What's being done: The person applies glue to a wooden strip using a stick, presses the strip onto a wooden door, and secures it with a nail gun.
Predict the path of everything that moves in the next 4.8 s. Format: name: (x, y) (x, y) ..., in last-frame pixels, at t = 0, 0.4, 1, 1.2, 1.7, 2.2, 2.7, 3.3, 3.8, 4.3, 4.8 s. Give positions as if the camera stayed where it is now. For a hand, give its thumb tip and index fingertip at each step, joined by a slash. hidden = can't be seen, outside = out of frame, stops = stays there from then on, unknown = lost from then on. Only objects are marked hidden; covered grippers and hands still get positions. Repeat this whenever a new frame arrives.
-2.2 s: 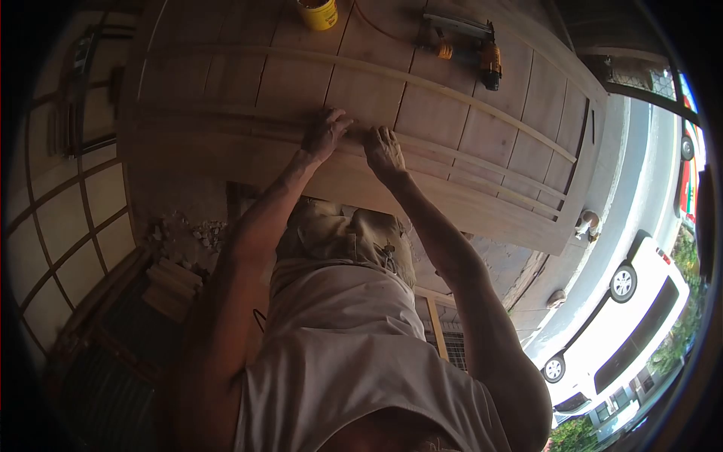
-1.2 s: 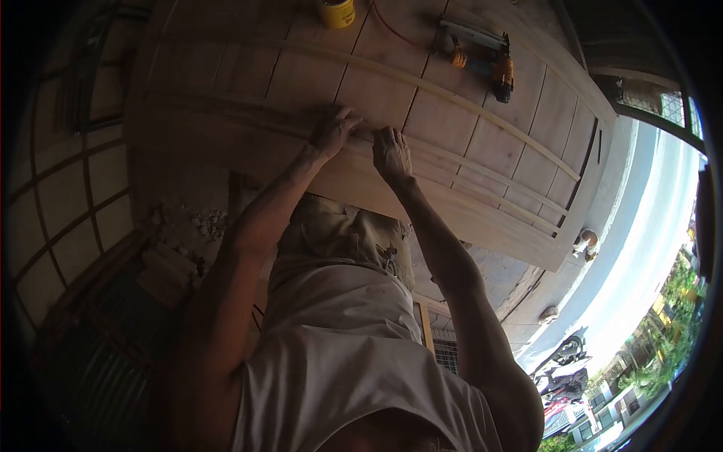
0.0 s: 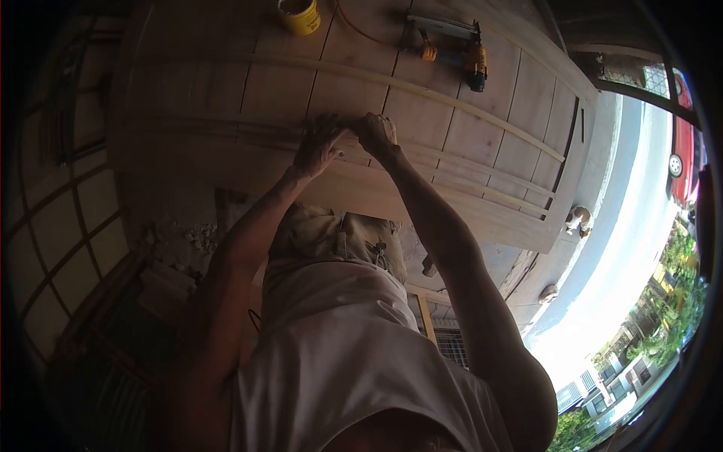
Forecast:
orange and black pneumatic nail gun: (456, 49) (456, 49) (472, 43) (506, 51) (397, 168) (368, 159) (365, 158) (458, 166) (489, 245) (496, 271) (482, 272)
left hand: (340, 153)/(345, 126) (343, 155)/(350, 128) (346, 151)/(355, 126) (346, 153)/(354, 128) (348, 152)/(348, 124) (346, 153)/(345, 125) (349, 153)/(347, 125) (347, 154)/(348, 126) (347, 150)/(326, 132) (357, 140)/(335, 123) (353, 139)/(329, 122)
right hand: (358, 128)/(351, 123) (437, 67)/(432, 71) (464, 34)/(461, 37) (500, 58)/(500, 60) (389, 185)/(396, 172) (353, 170)/(358, 182) (349, 165)/(357, 164) (439, 175)/(434, 181) (500, 252)/(497, 244) (504, 285)/(498, 280) (489, 287)/(486, 276)

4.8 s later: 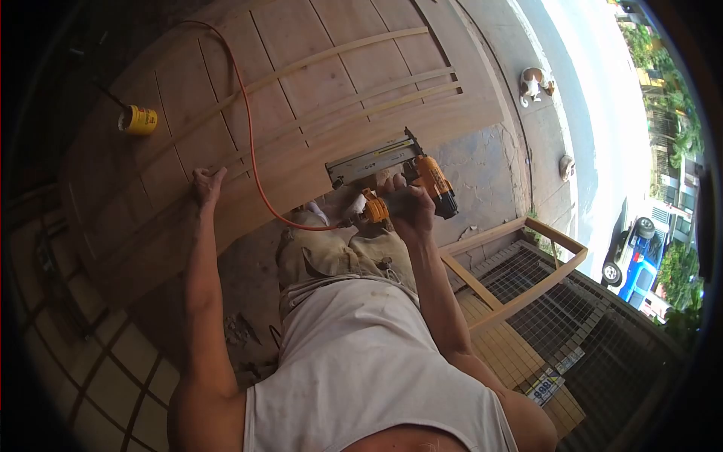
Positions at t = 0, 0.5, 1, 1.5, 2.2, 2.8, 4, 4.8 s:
orange and black pneumatic nail gun: (400, 181) (415, 151) (432, 128) (447, 125) (468, 123) (408, 122) (355, 109) (429, 146)
small wooden spacer block: (215, 175) (289, 128) (342, 112) (341, 111) (336, 115) (333, 116) hidden (340, 111)
left hand: (225, 169)/(204, 172) (298, 122)/(273, 127) (348, 110)/(329, 114) (312, 135)/(296, 130) (343, 126)/(326, 105) (341, 126)/(324, 106) (335, 121)/(322, 101) (340, 117)/(323, 114)
right hand: (416, 189)/(404, 182) (430, 159)/(422, 152) (443, 140)/(433, 130) (461, 135)/(453, 122) (487, 131)/(472, 112) (397, 137)/(395, 137) (347, 116)/(353, 119) (423, 146)/(423, 154)

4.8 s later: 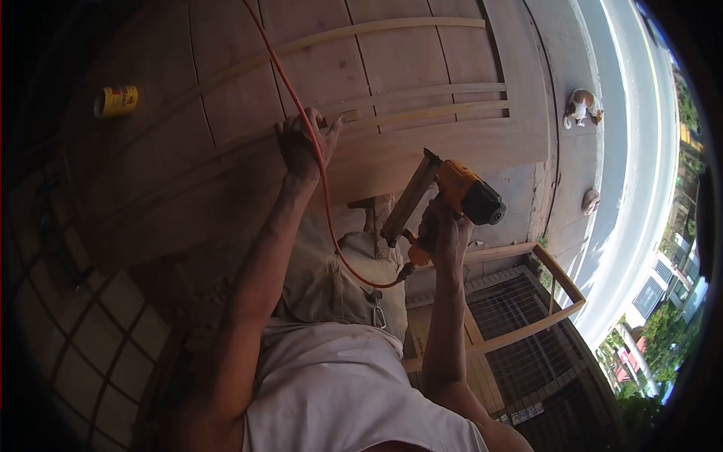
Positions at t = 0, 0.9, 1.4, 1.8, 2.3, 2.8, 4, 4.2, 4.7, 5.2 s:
orange and black pneumatic nail gun: (445, 201) (571, 212) (566, 210) (559, 202) (549, 149) (540, 115) (542, 115) (539, 111) (533, 106) (559, 152)
small wooden spacer block: (342, 118) (495, 99) stops
left hand: (342, 126)/(319, 119) (511, 104)/(484, 93) (499, 103)/(495, 83) (493, 106)/(493, 82) (493, 112)/(492, 81) (497, 112)/(493, 83) (491, 109)/(492, 80) stops
right hand: (437, 201)/(435, 210) (565, 218)/(553, 220) (559, 215)/(551, 218) (551, 209)/(543, 212) (547, 157)/(539, 157) (541, 124)/(535, 129) (538, 122)/(533, 125) (537, 119)/(531, 124) (532, 114)/(524, 118) (556, 153)/(547, 155)

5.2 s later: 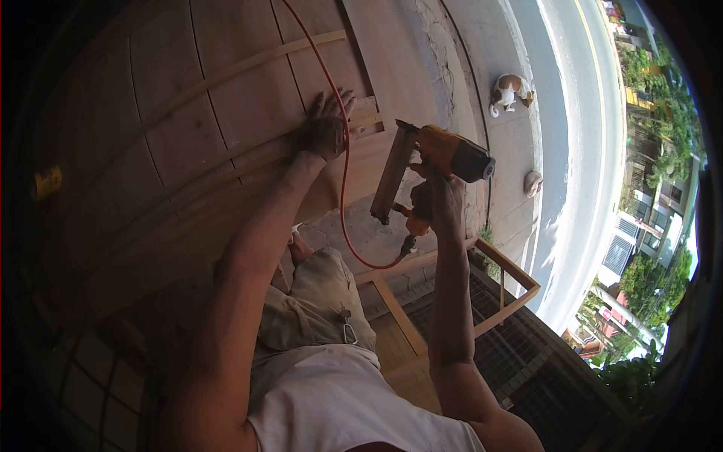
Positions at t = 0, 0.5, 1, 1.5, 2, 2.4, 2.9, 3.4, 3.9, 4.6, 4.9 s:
orange and black pneumatic nail gun: (430, 162) (423, 253) (425, 255) (424, 254) (397, 272) (254, 329) (131, 355) (121, 362) (98, 357) (84, 341) (74, 327)
small wooden spacer block: (364, 113) (361, 112) (365, 109) (371, 111) (248, 177) (133, 257) (169, 371) (102, 364) (70, 312) (68, 283) (74, 283)
left hand: (357, 128)/(354, 96) (345, 114)/(367, 104) (351, 110)/(371, 101) (372, 117)/(374, 106) (242, 192)/(238, 176) (130, 268)/(125, 261) (169, 378)/(170, 375) (103, 372)/(99, 367) (70, 320)/(66, 313) (70, 291)/(57, 277) (76, 292)/(64, 277)
right hand: (424, 165)/(418, 168) (421, 260)/(418, 251) (425, 259)/(422, 248) (419, 262)/(413, 253) (388, 281)/(386, 268) (239, 357)/(249, 340) (146, 371)/(142, 359) (128, 372)/(125, 364) (103, 366)/(102, 359) (86, 351)/(88, 346) (74, 335)/(77, 330)

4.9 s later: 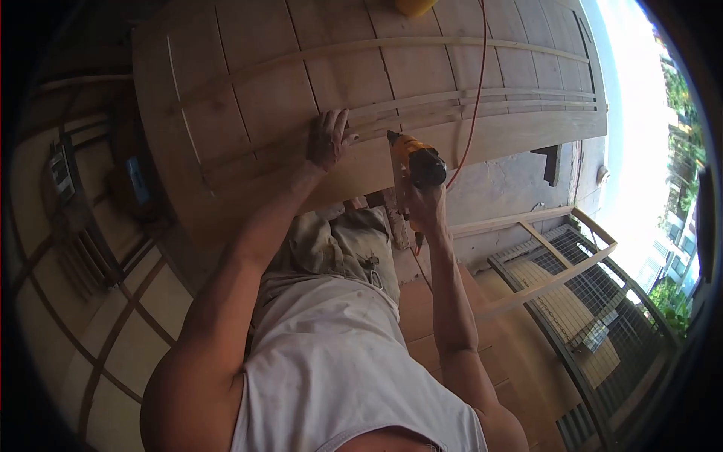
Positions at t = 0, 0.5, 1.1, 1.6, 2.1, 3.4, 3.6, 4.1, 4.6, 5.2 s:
orange and black pneumatic nail gun: (416, 165) (397, 140) (393, 132) (380, 127) (408, 127) (399, 184) (331, 186) (239, 184) (224, 183) (201, 187)
small wooden spacer block: (348, 128) hidden hidden hidden hidden (250, 155) (218, 172) (212, 173) (223, 169) hidden
left hand: (355, 138)/(346, 109) (354, 137)/(343, 111) (352, 133)/(343, 110) (353, 134)/(344, 109) (354, 136)/(344, 112) (266, 154)/(242, 160) (229, 168)/(206, 175) (210, 179)/(198, 159) (232, 190)/(217, 161) (232, 172)/(232, 155)
right hand: (406, 179)/(408, 175) (389, 150)/(391, 154) (384, 146)/(388, 148) (373, 139)/(378, 142) (396, 140)/(401, 149) (397, 207)/(402, 201) (331, 209)/(338, 198) (236, 208)/(248, 204) (220, 209)/(230, 200) (199, 210)/(203, 197)

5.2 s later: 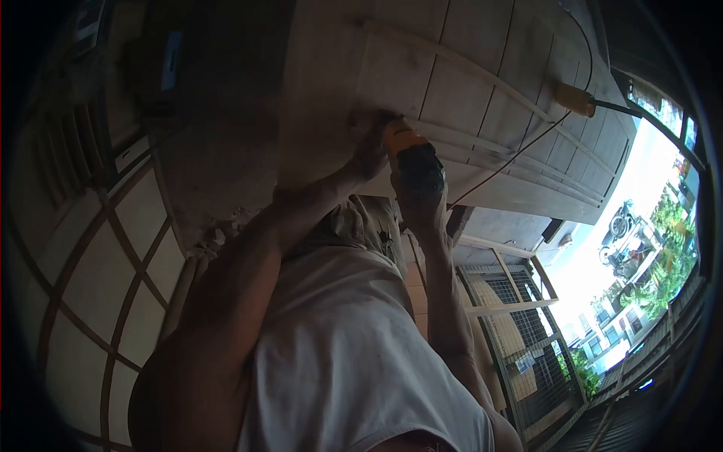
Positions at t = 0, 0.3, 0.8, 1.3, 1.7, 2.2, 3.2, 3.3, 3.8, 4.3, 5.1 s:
orange and black pneumatic nail gun: (411, 156) (428, 191) (401, 186) (384, 148) (379, 143) (431, 161) (436, 158) (445, 171) (431, 174) (422, 172) (476, 170)
left hand: (398, 138)/(401, 121) (397, 136)/(401, 118) (402, 117)/(399, 110) (401, 120)/(402, 113) (401, 120)/(403, 112) (397, 107)/(402, 105) (385, 119)/(391, 107) (386, 138)/(398, 115) (385, 141)/(404, 117) (387, 141)/(403, 120) (430, 151)/(440, 128)
right hand: (396, 178)/(403, 165) (411, 208)/(417, 200) (387, 204)/(394, 201) (372, 168)/(376, 169) (367, 159)/(371, 162) (418, 171)/(419, 173) (427, 169)/(426, 173) (430, 182)/(428, 184) (420, 189)/(419, 192) (414, 183)/(414, 187) (471, 178)/(466, 185)

